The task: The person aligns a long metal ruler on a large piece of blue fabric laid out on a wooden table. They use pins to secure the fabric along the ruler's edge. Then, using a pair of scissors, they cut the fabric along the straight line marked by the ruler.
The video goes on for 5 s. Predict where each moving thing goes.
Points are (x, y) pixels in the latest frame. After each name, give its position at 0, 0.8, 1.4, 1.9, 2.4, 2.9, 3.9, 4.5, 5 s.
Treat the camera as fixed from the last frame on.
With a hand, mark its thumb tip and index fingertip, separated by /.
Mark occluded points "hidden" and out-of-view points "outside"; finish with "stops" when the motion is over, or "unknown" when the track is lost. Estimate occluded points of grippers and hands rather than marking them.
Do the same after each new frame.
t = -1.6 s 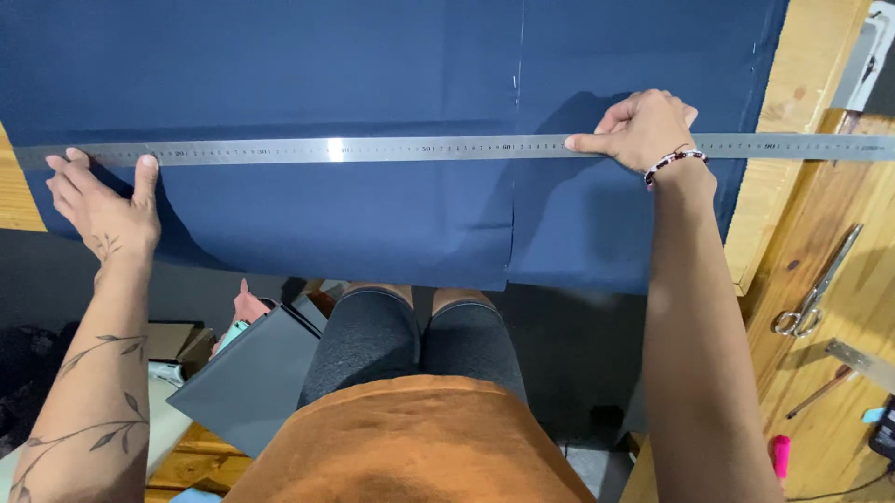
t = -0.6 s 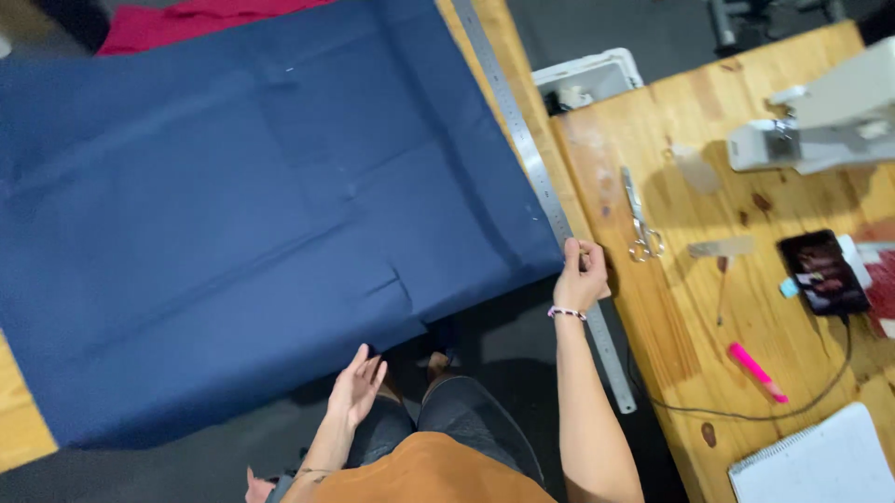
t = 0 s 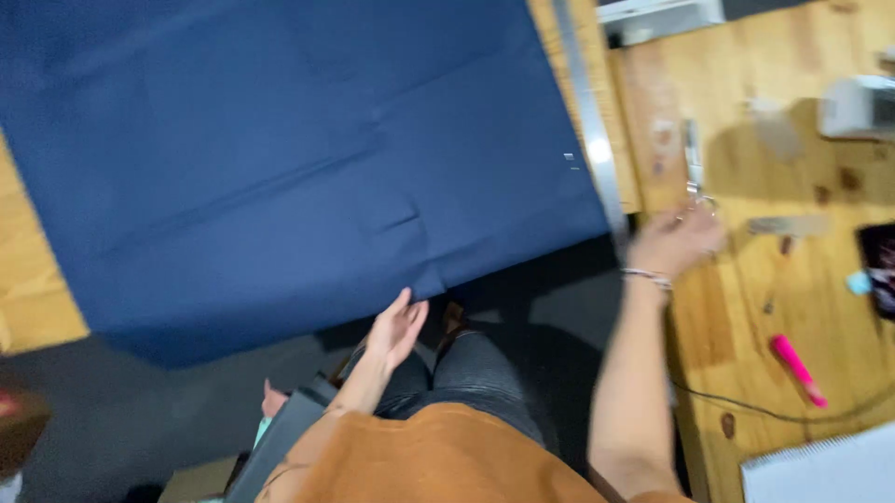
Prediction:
silver metal scissors: (695, 175) (515, 315) (469, 343) (458, 321) (456, 318) (453, 319) (448, 314) (446, 299) (441, 304)
large blue fabric sheet: (287, 126) (311, 199) (348, 223) (359, 228) (363, 231) stops
left hand: (409, 294)/(409, 291) (430, 286)/(430, 290) (430, 291)/(430, 296) (434, 298)/(431, 308) (438, 300)/(433, 304) (438, 301)/(433, 305) (422, 300)/(420, 310) (432, 316)/(426, 309) (424, 308)/(419, 301)
right hand: (669, 214)/(687, 204) (488, 348)/(510, 348) (437, 377)/(461, 373) (432, 357)/(450, 363) (428, 351)/(448, 355) (426, 349)/(445, 359) (420, 341)/(438, 353) (414, 329)/(437, 339) (410, 329)/(430, 343)

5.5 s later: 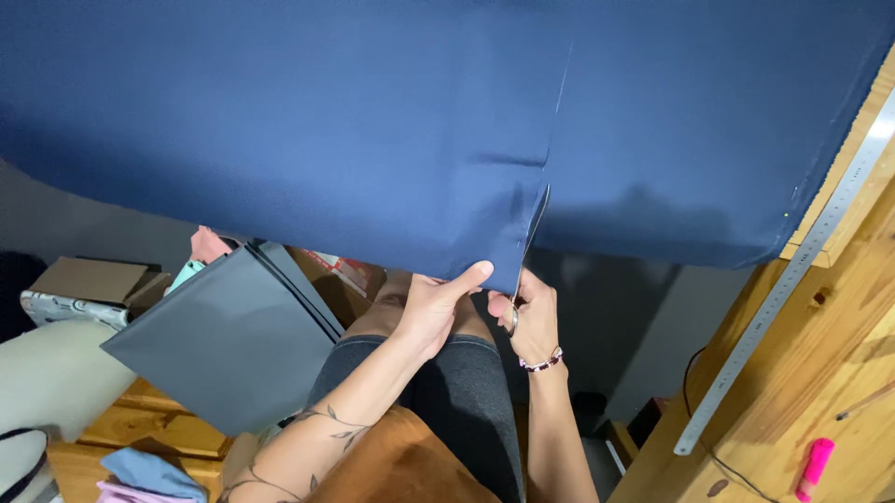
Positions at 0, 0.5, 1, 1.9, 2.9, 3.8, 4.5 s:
silver metal scissors: (526, 257) (519, 261) (513, 276) (505, 248) (503, 252) (509, 222) (511, 212)
left hand: (497, 264)/(484, 250) (486, 275)/(476, 251) (477, 284)/(464, 255) (461, 294)/(449, 264) (456, 300)/(446, 267) (446, 315)/(435, 271) (429, 349)/(426, 313)
right hand: (481, 298)/(496, 301) (468, 295)/(485, 319) (466, 317)/(484, 326) (458, 285)/(481, 303) (456, 287)/(473, 299) (457, 254)/(476, 281) (474, 263)/(487, 274)

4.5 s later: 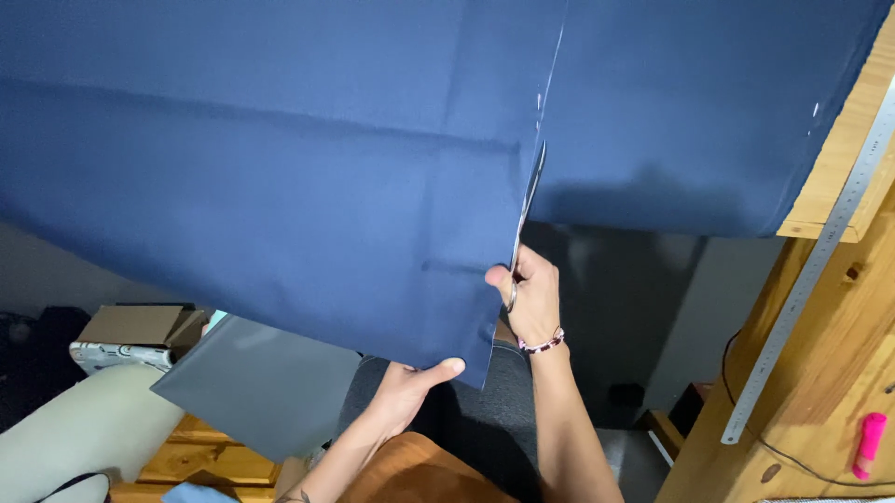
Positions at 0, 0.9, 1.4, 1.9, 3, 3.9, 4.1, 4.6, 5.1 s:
silver metal scissors: (522, 224) (517, 240) (527, 201) (526, 199) (536, 160) (547, 116) (544, 114) (553, 81) (553, 89)
large blue fabric sheet: (403, 117) (398, 118) (384, 85) (381, 78) (386, 75) (392, 55) (390, 51) (383, 18) (380, 30)
left hand: (458, 362)/(450, 326) (452, 379)/(449, 347) (453, 379)/(448, 348) (451, 378)/(447, 348) (454, 392)/(442, 361) (453, 388)/(445, 352) (454, 383)/(439, 349) (457, 378)/(450, 393) outside
right hand: (492, 278)/(505, 284) (489, 291)/(490, 288) (490, 238)/(528, 263) (486, 236)/(523, 264) (491, 198)/(543, 233) (498, 154)/(553, 192) (493, 152)/(548, 194) (500, 123)/(550, 168) (503, 129)/(552, 171)

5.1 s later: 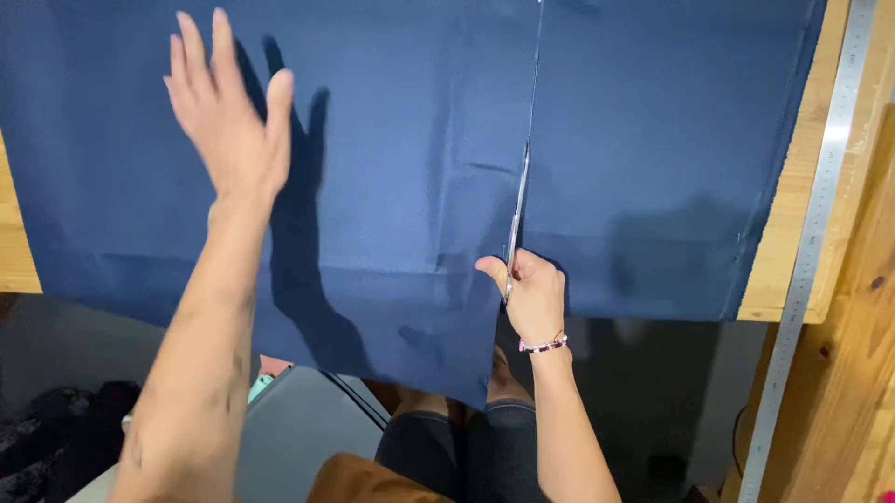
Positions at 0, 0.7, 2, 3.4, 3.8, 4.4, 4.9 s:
silver metal scissors: (516, 226) (519, 192) (525, 166) (534, 103) (533, 103) (538, 58) (537, 66)
left hand: (285, 87)/(232, 35) (300, 58)/(248, 6) outside outside outside outside outside
right hand: (479, 258)/(523, 286) (481, 225)/(516, 257) (486, 198)/(506, 225) (496, 132)/(535, 163) (491, 137)/(532, 168) (504, 88)/(542, 128) (494, 95)/(525, 135)

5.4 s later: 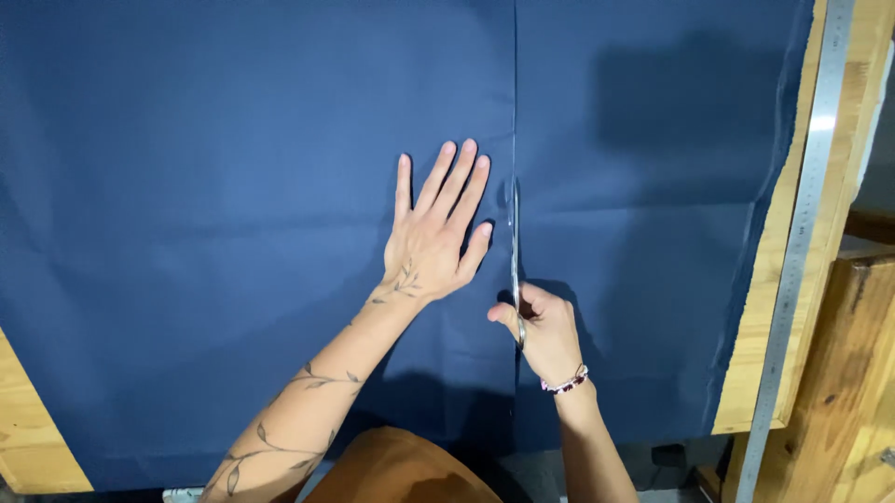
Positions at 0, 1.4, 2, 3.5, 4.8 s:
silver metal scissors: (516, 265) (513, 241) (513, 207) (515, 157) (517, 92)
left hand: (488, 219)/(490, 158) (509, 78)/outside (493, 53)/outside (487, 43)/outside (490, 40)/outside
right hand: (483, 305)/(514, 325) (479, 281)/(515, 303) (484, 252)/(521, 274) (479, 196)/(520, 223) (482, 136)/(537, 168)

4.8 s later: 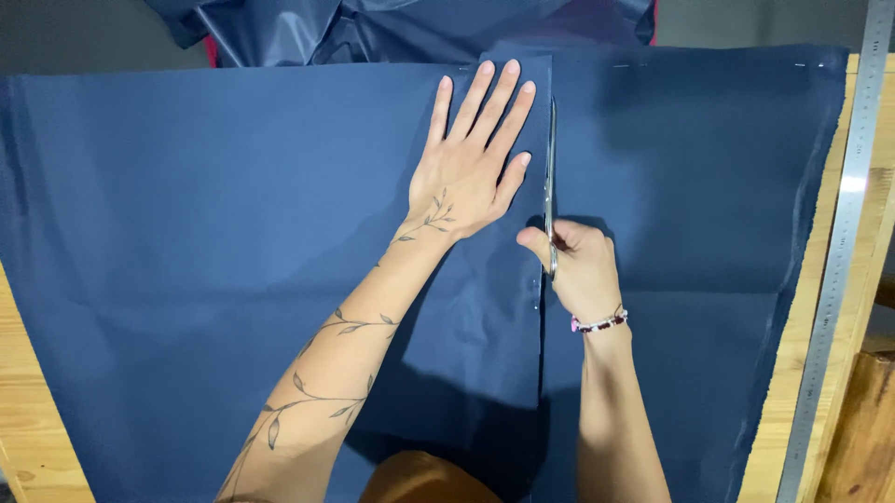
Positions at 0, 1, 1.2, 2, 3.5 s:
silver metal scissors: (550, 193) (548, 163) (548, 159) (551, 167) (658, 314)
left hand: (527, 151)/(533, 86) (527, 155)/(531, 87) (526, 154)/(533, 87) (529, 155)/(534, 88) (338, 227)/(277, 172)
right hand: (515, 231)/(567, 262) (512, 202)/(567, 233) (509, 192)/(567, 227) (509, 205)/(563, 241) (619, 338)/(687, 323)

